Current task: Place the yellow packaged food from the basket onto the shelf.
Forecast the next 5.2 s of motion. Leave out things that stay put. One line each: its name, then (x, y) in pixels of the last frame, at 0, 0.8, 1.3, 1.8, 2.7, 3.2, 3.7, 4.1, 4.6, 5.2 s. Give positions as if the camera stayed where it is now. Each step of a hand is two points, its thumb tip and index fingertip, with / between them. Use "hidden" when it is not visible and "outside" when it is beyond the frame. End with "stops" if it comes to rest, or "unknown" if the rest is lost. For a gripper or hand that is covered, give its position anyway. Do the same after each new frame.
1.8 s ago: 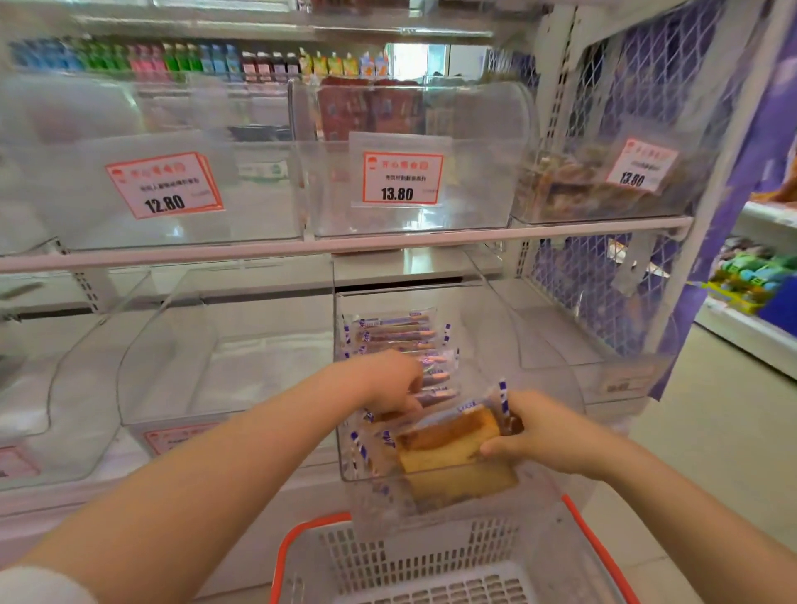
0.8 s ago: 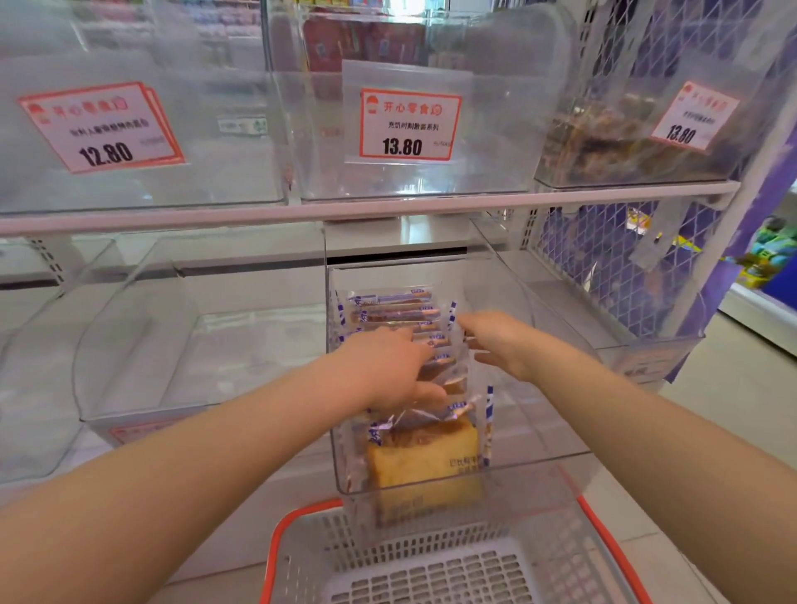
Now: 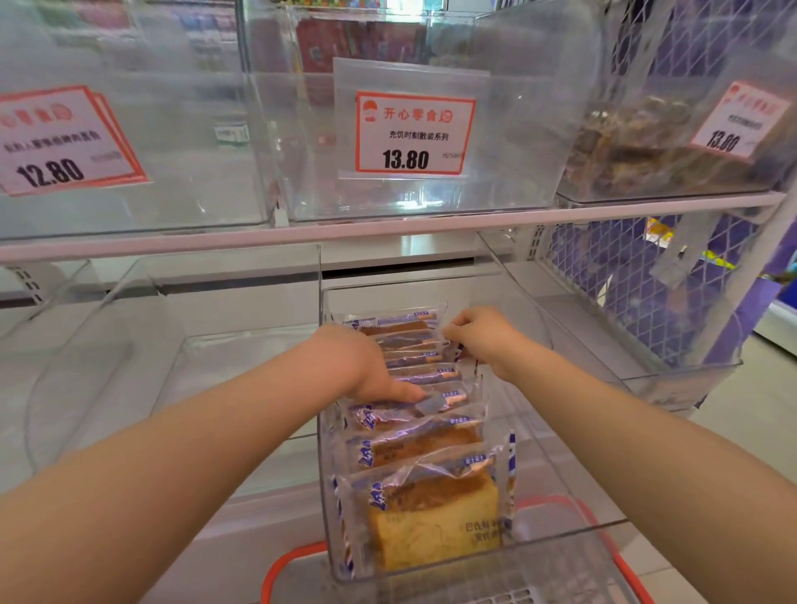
yellow toast packet: (435, 521) (435, 521) (435, 521) (435, 521) (434, 523) (430, 519) (429, 520) (460, 542) (432, 457) (410, 403)
clear bin with a row of toast packets: (471, 430) (471, 430) (471, 430) (471, 430) (471, 430) (471, 430) (471, 430) (475, 437) (473, 396) (442, 344)
left hand: (426, 396)/(369, 361) (354, 339)/(357, 341) (377, 437)/(367, 418) (375, 406)/(389, 397) (433, 551)/(435, 410) (430, 515)/(436, 387) (428, 495)/(432, 389) (483, 585)/(467, 536) (420, 445)/(408, 434) (397, 407)/(394, 403)
right hand: (443, 329)/(445, 336) (471, 337)/(469, 334) (486, 394)/(475, 394) (531, 404)/(524, 395) (481, 523)/(467, 474) (482, 327)/(485, 348) (463, 347)/(452, 362) (530, 522)/(531, 521) (529, 429)/(535, 421) (483, 394)/(487, 390)

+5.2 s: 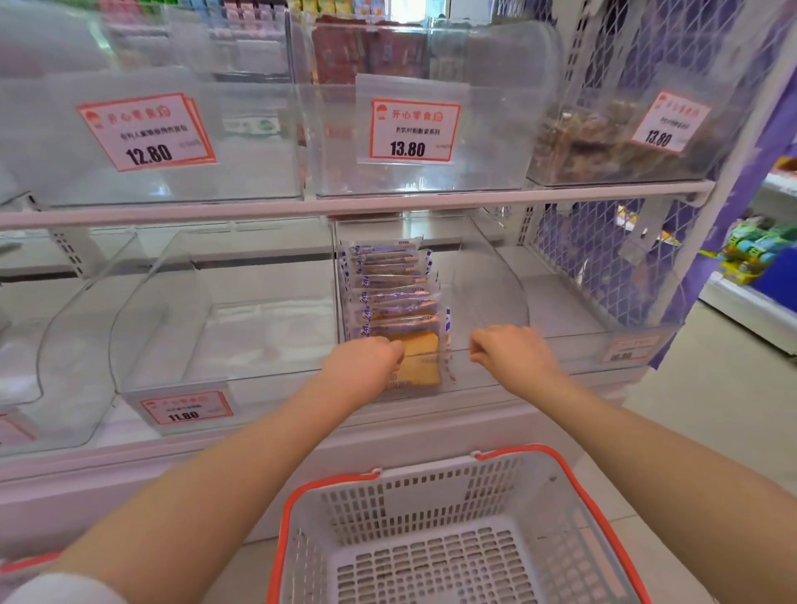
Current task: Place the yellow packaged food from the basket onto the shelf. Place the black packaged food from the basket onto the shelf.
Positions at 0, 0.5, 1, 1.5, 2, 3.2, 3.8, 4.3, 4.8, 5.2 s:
empty white basket with orange handles: (448, 542) (448, 542) outside outside (687, 555) hidden outside stops
white orange-handled basket of black packets: (25, 575) (25, 575) (25, 575) (25, 575) (25, 575) outside outside outside outside (366, 597)
left hand: (397, 352)/(395, 351) (383, 411)/(398, 384) outside/(286, 560) (383, 591)/(395, 564) (504, 584)/(508, 575) outside outside outside outside outside
right hand: (468, 344)/(472, 343) (465, 394)/(456, 388) outside outside outside/(582, 599) outside outside/(230, 598) (487, 579)/(481, 576) outside outside

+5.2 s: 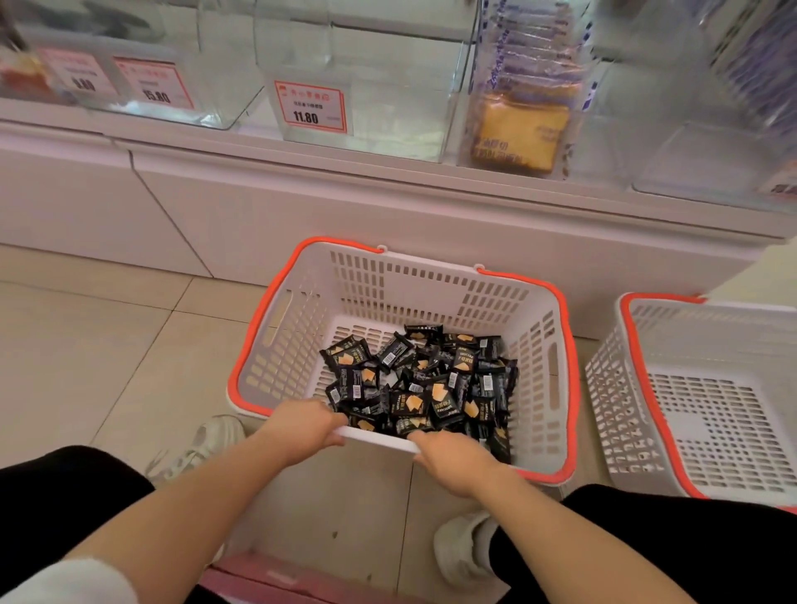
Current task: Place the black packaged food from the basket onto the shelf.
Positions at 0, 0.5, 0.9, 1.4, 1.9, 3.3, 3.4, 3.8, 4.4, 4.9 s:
white orange-handled basket of black packets: (408, 361) (428, 330) stops
clear bin with 11.80 price tag: (364, 77) (364, 77) (364, 77) (368, 52) (364, 115) (347, 178) stops
small stack of black snack packets: hidden hidden hidden hidden hidden (445, 396) (450, 396) (459, 381) (432, 384) (403, 385)
left hand: (348, 433)/(341, 419) (377, 385)/(364, 373) (349, 127)/(359, 106) (359, 59)/(354, 49) (328, 155)/(327, 133) (402, 406)/(410, 386) (404, 408)/(410, 389) (415, 387)/(412, 383) (427, 373)/(425, 382) (402, 388)/(394, 384)
right hand: (411, 449)/(416, 444) (408, 376)/(413, 366) (411, 149)/(408, 111) (407, 59)/(404, 57) (406, 159)/(404, 145) (439, 398)/(451, 389) (441, 393)/(452, 390) (458, 375)/(457, 374) (433, 379)/(436, 384) (504, 403)/(501, 392)

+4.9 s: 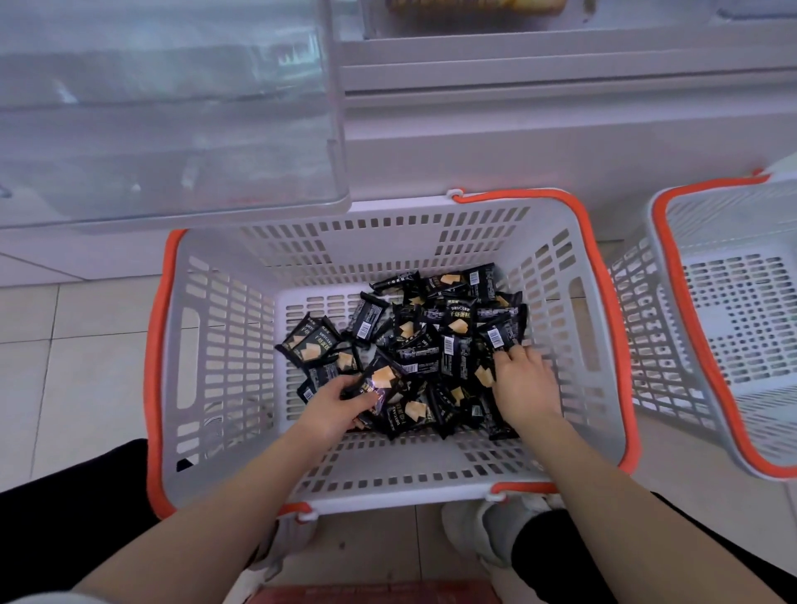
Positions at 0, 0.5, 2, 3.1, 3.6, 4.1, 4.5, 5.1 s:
small stack of black snack packets: (377, 384) (372, 336) hidden outside outside outside stops
left hand: (376, 393)/(365, 380) (359, 350)/(352, 332) unknown
right hand: (506, 373)/(500, 355) (479, 357)/(479, 346) unknown

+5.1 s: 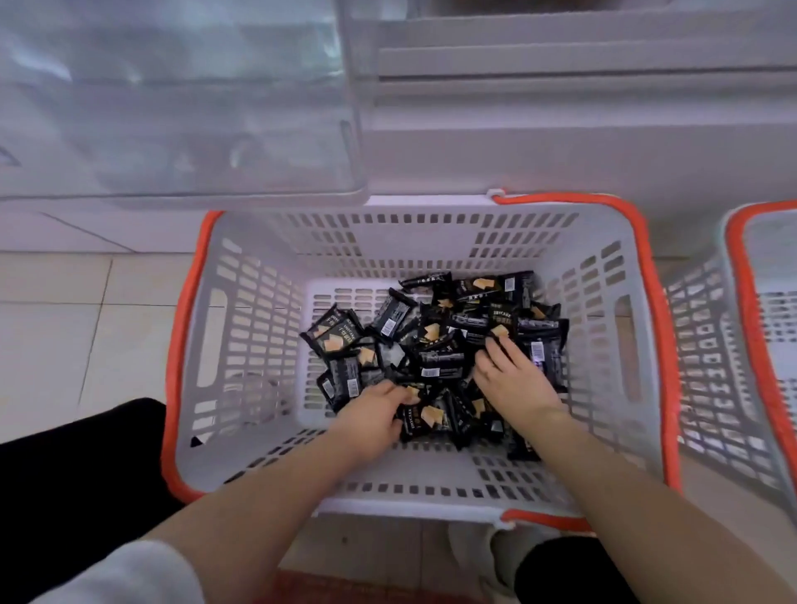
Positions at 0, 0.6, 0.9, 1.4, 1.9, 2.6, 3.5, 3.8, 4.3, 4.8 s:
small stack of black snack packets: (486, 355) (477, 387) (465, 396) (415, 399) (358, 384) (408, 373) (174, 316) hidden outside outside
left hand: (398, 413)/(416, 386) (435, 430)/(430, 407) (423, 396)/(414, 394) (421, 405)/(414, 395) (356, 379)/(352, 374) (391, 352)/(392, 347) (101, 414)/(72, 207) unknown
right hand: (492, 384)/(468, 354) (485, 367)/(489, 363) (465, 391)/(458, 380) (443, 402)/(430, 412) (445, 400)/(458, 384) (403, 374)/(403, 359) (122, 448)/outside unknown

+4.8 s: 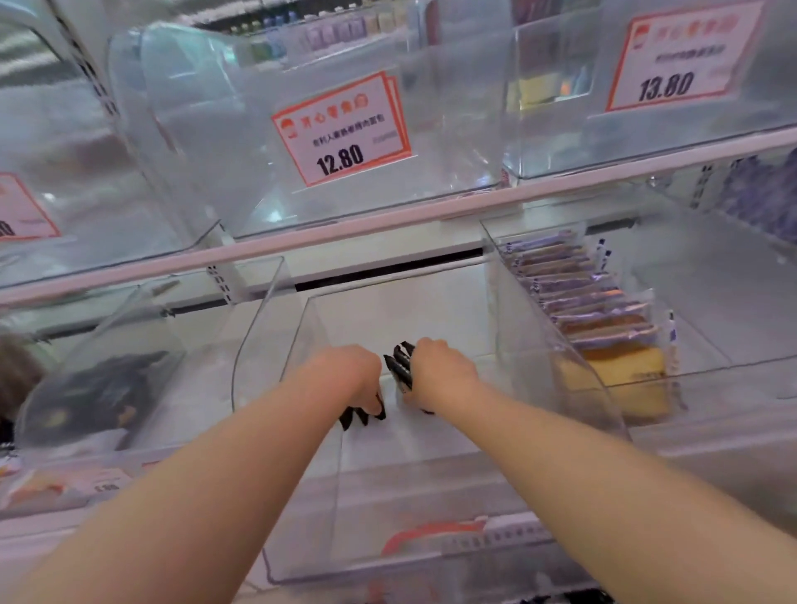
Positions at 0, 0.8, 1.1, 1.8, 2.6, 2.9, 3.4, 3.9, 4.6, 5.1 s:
small stack of black snack packets: (403, 366) (392, 374) (400, 373) (390, 379) stops
left hand: (378, 410)/(358, 406) (373, 398)/(358, 384) (389, 395)/(376, 381) outside outside outside outside outside outside outside
right hand: (408, 387)/(423, 354) (401, 400)/(400, 374) (426, 390)/(426, 378) outside outside outside outside outside outside outside

